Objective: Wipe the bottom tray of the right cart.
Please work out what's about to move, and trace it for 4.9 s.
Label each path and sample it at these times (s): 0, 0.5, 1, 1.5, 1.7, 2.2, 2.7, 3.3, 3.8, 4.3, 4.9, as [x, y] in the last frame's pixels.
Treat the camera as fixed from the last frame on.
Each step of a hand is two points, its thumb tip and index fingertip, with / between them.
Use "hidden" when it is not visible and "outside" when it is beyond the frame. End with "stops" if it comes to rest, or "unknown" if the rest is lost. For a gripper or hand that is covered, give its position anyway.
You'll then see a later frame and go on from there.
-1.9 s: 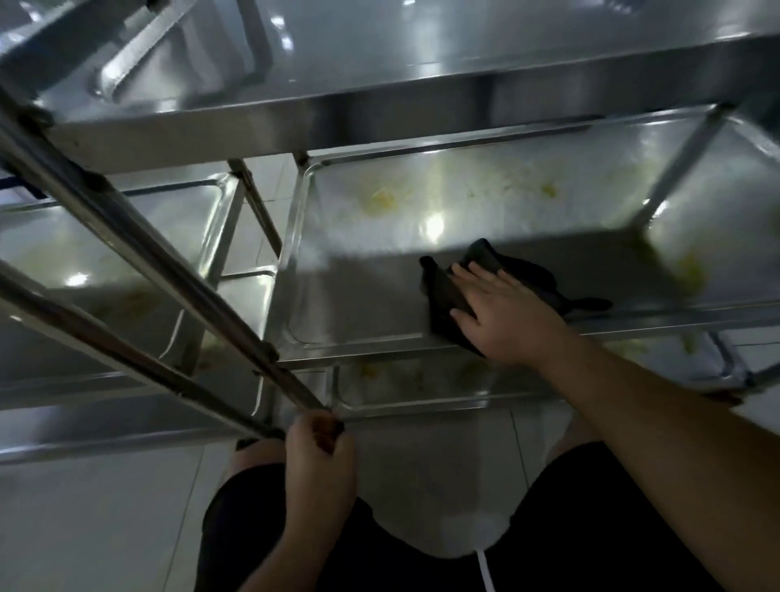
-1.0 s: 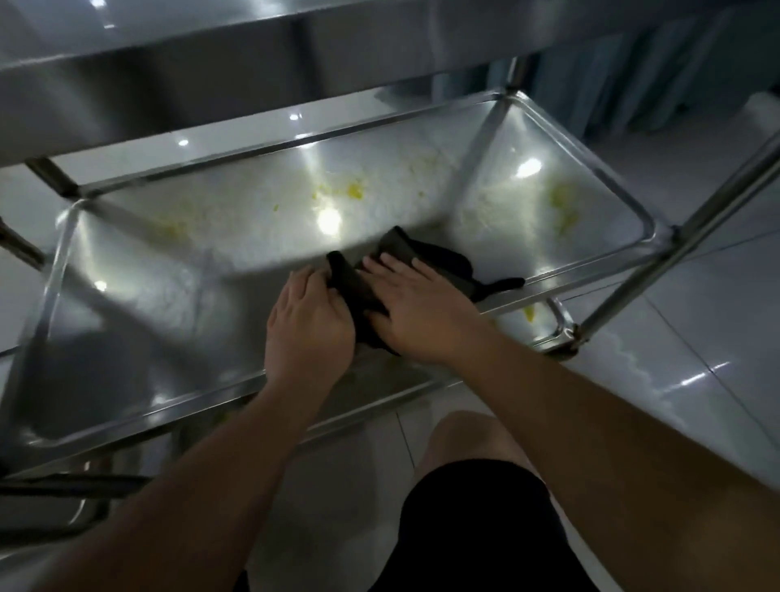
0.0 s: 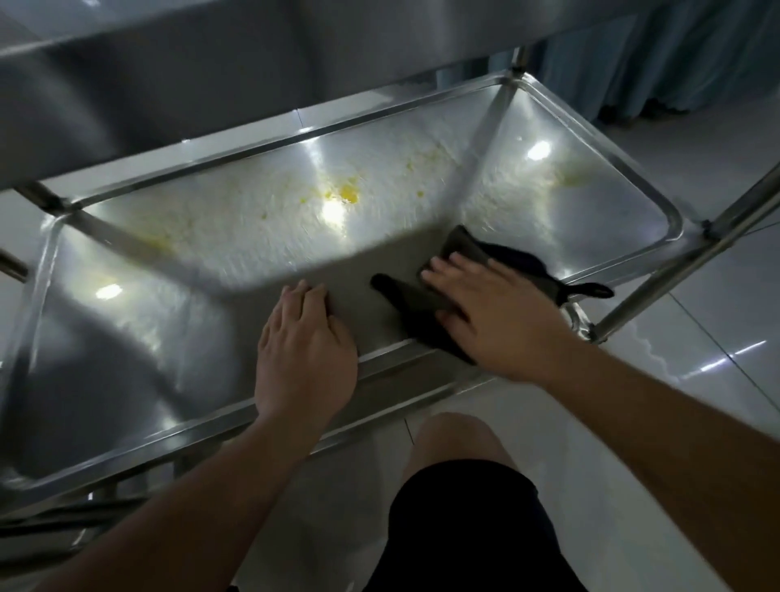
dark cleaning cloth: [473, 290] [484, 205] [528, 171] [455, 214] [445, 269] [554, 241] [476, 268] [164, 364] [398, 299] [212, 385] outside
left hand: [325, 317]/[318, 289] [329, 318]/[318, 288] [332, 322]/[315, 296] [334, 321]/[311, 294] [339, 317]/[312, 296] [332, 312]/[317, 304] [81, 393]/[58, 364] [63, 408]/[54, 381] [81, 411]/[54, 383] [84, 414]/[54, 380] outside/[38, 514]
right hand: [441, 311]/[426, 271] [442, 210]/[465, 187] [496, 171]/[505, 169] [413, 231]/[418, 191] [417, 290]/[396, 249] [517, 248]/[537, 226] [439, 276]/[446, 243] [109, 416]/[118, 359] [348, 304]/[371, 264] [151, 443]/[174, 399] outside

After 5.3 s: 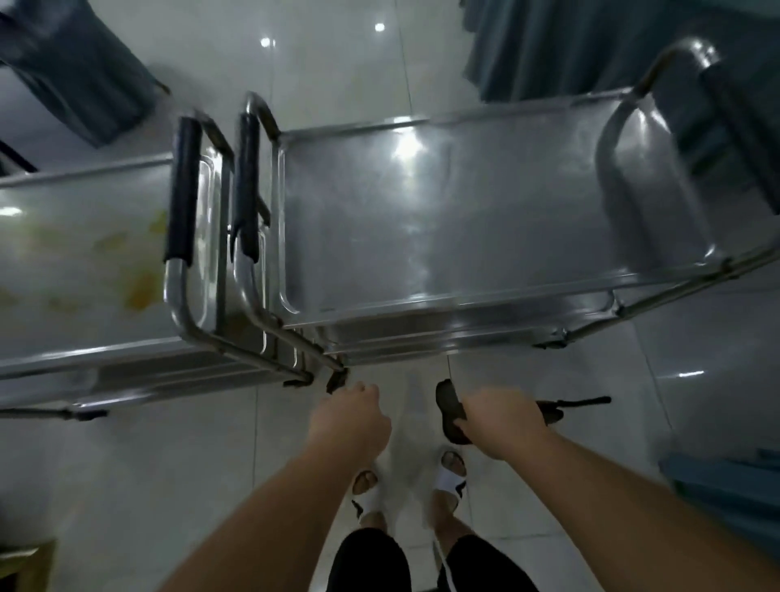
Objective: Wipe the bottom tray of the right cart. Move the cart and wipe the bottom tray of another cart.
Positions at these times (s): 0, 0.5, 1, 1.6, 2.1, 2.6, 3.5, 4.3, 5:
dark cleaning cloth: [487, 413] [591, 446] outside outside outside outside outside outside outside
left hand: [377, 413]/[371, 393] [461, 412]/[454, 377] outside outside outside outside outside outside outside
right hand: [465, 416]/[478, 422] [549, 431]/[574, 449] outside outside outside outside outside outside outside

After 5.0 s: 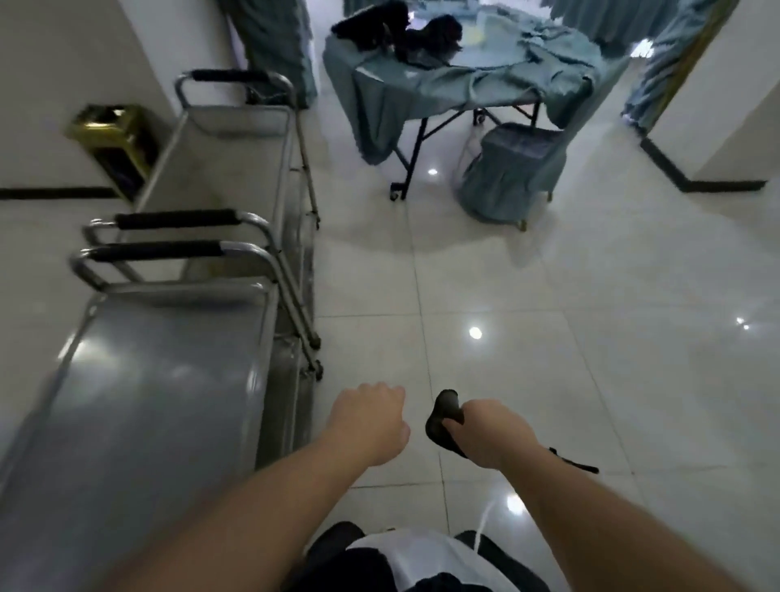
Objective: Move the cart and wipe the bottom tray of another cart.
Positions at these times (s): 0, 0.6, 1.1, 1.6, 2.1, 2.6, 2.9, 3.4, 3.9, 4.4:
dark cleaning cloth: [463, 427] [374, 394] [353, 519] outside outside outside [251, 522] outside [205, 477] outside
left hand: [403, 416]/[395, 398] [326, 458]/[309, 460] outside outside outside outside outside outside outside outside
right hand: [447, 418]/[467, 434] [359, 401]/[387, 394] [341, 535]/[364, 510] outside/[335, 588] outside outside [250, 543]/[230, 530] outside [195, 500]/[188, 478] outside

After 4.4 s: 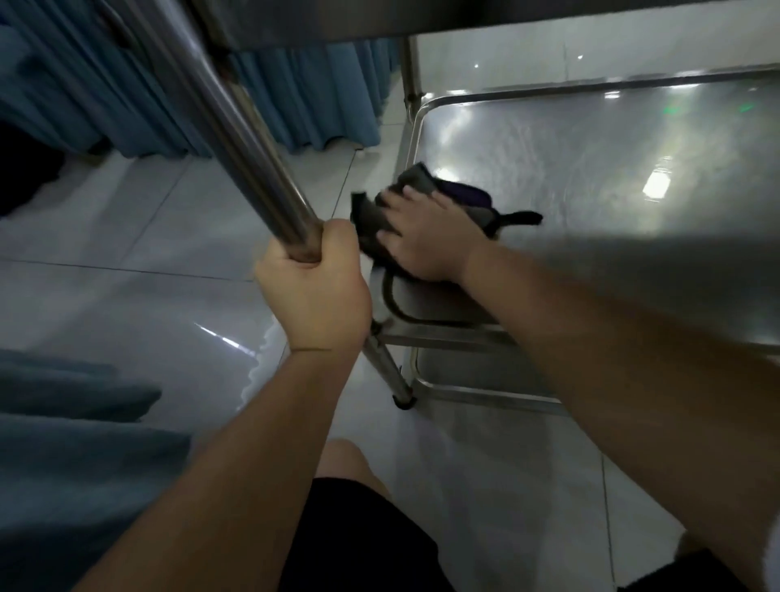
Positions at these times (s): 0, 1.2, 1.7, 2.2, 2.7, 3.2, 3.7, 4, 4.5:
dark cleaning cloth: [420, 220] outside outside outside outside outside outside outside outside
left hand: [334, 223]/[332, 252] [570, 317]/[548, 289] [718, 260]/[686, 240] [753, 299]/[695, 266] [720, 306]/[684, 260] [739, 307]/[690, 264] [746, 310]/[688, 262] [736, 313]/[679, 263] [741, 311]/[687, 261]
right hand: [380, 233]/[378, 202] outside [714, 314]/[682, 263] outside outside outside outside outside outside

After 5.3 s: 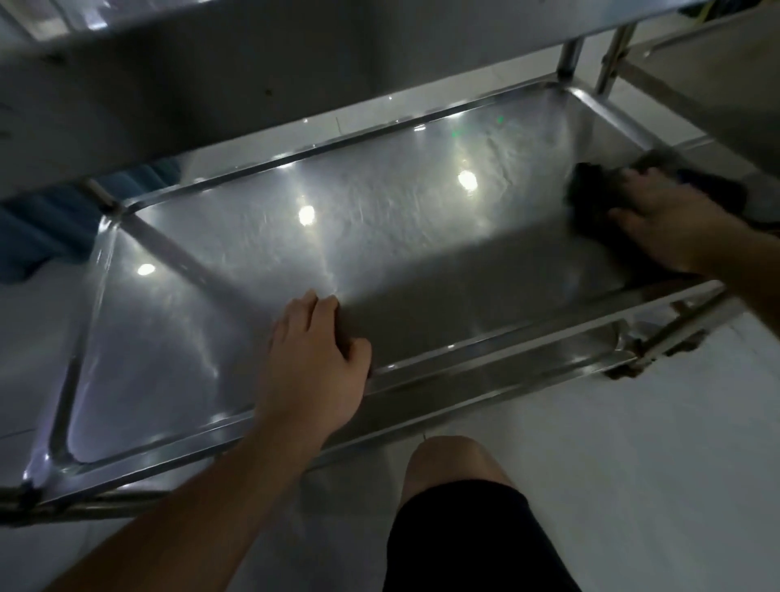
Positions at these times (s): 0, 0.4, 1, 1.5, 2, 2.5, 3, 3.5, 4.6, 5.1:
dark cleaning cloth: [646, 207] [515, 291] [595, 266] [470, 299] [428, 331] [403, 361] [380, 491] [312, 471] [406, 389] [244, 447]
left hand: [354, 335]/[332, 301] [355, 339]/[333, 309] [353, 337]/[330, 304] [351, 340]/[324, 300] [349, 333]/[328, 306] [322, 335]/[320, 294] [272, 496]/[271, 451] [242, 524]/[242, 502] [178, 484]/[170, 496] [175, 478]/[173, 488]
right hand: [614, 209]/[621, 175] [479, 310]/[473, 277] [550, 260]/[560, 225] [436, 304]/[438, 267] [392, 347]/[394, 310] [387, 364]/[410, 349] [364, 498]/[386, 482] [285, 480]/[309, 464] [388, 395]/[408, 359] [223, 471]/[209, 438]

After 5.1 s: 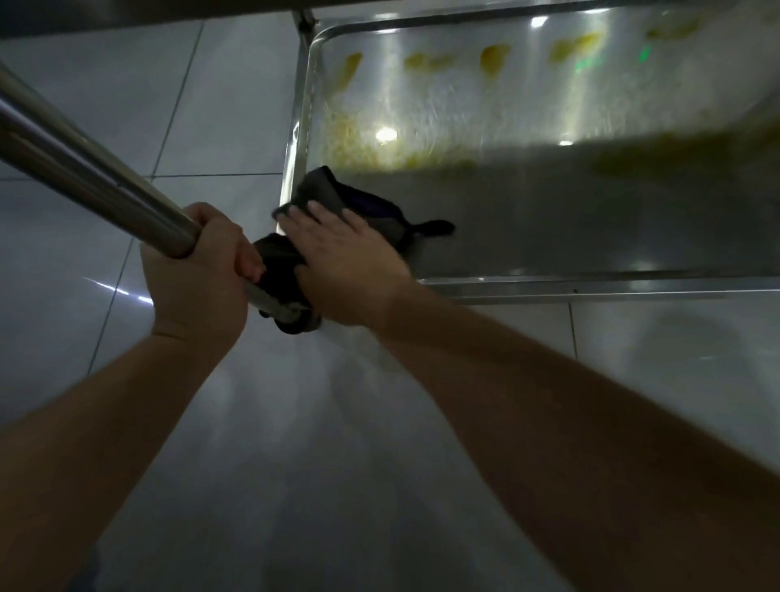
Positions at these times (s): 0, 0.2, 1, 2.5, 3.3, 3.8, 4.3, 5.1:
dark cleaning cloth: [335, 242] [546, 186] [389, 189] [568, 234] outside outside outside [705, 177]
left hand: [235, 234]/[231, 244] [236, 241]/[229, 254] [240, 248]/[230, 259] [316, 338]/[288, 359] [569, 263]/[565, 237] [607, 247]/[584, 214] [611, 249]/[582, 207] [627, 251]/[583, 208]
right hand: [301, 265]/[285, 212] [521, 190]/[538, 141] [379, 214]/[355, 167] [536, 254]/[514, 206] [770, 229]/outside outside [776, 283]/[748, 235] [674, 189]/[664, 141]

